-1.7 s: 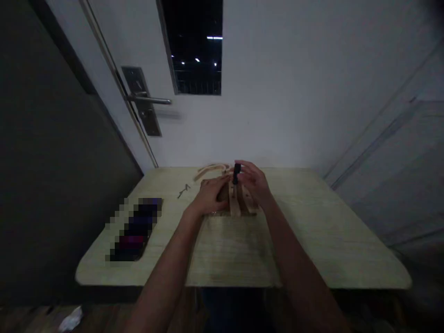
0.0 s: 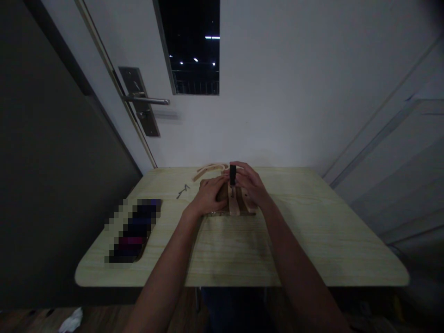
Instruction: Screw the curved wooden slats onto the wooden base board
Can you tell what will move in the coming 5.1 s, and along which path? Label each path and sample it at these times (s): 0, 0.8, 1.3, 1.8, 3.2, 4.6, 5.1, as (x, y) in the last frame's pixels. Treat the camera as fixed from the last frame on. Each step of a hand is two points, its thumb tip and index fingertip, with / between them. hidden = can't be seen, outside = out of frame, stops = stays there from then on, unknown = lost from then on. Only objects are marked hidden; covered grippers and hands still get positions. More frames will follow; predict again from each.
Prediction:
left hand: (226, 201)/(230, 179) (225, 201)/(231, 177) (226, 200)/(231, 178) (225, 200)/(231, 178) (226, 202)/(230, 178) (225, 189)/(233, 180) (239, 186)/(233, 173)

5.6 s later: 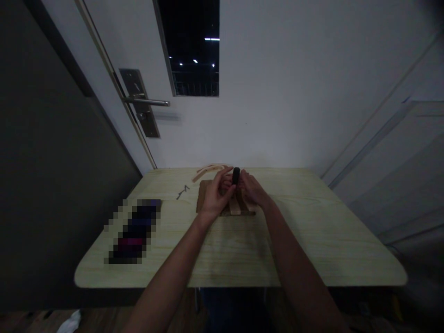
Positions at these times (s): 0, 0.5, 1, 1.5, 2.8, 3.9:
right hand: (241, 170)/(233, 184) (237, 175)/(233, 177) (235, 182)/(239, 170) (235, 182)/(238, 177) stops

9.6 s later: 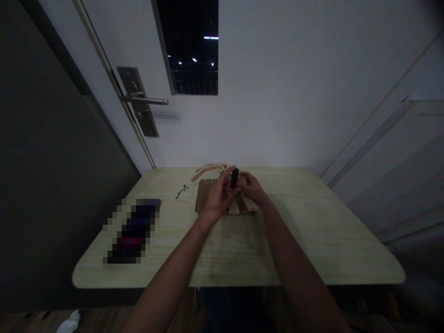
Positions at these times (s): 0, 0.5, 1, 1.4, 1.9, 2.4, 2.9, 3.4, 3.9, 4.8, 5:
left hand: (239, 189)/(234, 168) (237, 186)/(233, 167) (239, 189)/(235, 169) (237, 186)/(231, 166) (236, 186)/(230, 168) (234, 185)/(224, 164) (238, 186)/(233, 171) stops

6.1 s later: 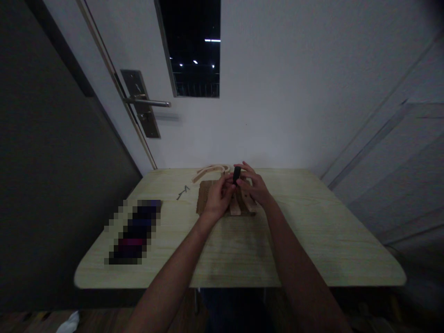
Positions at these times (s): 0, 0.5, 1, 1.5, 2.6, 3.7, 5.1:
black-handled screwdriver: (236, 177) (237, 177) (239, 168) (228, 167) (236, 172) (232, 165) (228, 168)
curved wooden slat: (209, 170) (209, 170) (209, 170) (211, 171) (217, 191) (219, 193) (221, 196)
left hand: (236, 186)/(235, 177) (220, 183)/(225, 179) (216, 186)/(219, 183) (197, 179)/(197, 180) (214, 194)/(213, 199) (219, 194)/(221, 184) (219, 191)/(220, 185)
right hand: (237, 181)/(233, 177) (237, 180)/(234, 177) (237, 170)/(238, 166) (225, 167)/(231, 162) (234, 166)/(238, 161) (230, 162)/(234, 158) (225, 168)/(231, 163)

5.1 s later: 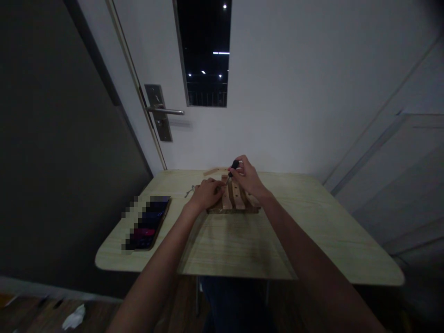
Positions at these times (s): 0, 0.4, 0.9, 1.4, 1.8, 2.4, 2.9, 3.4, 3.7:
black-handled screwdriver: (232, 169) (231, 166) (227, 168) (228, 167) (247, 158) (254, 174) stops
right hand: (230, 169)/(235, 164) (226, 167)/(232, 160) (225, 169)/(230, 163) (223, 170)/(225, 168) (240, 157)/(238, 157) (242, 180)/(251, 175) (243, 180)/(250, 179) stops

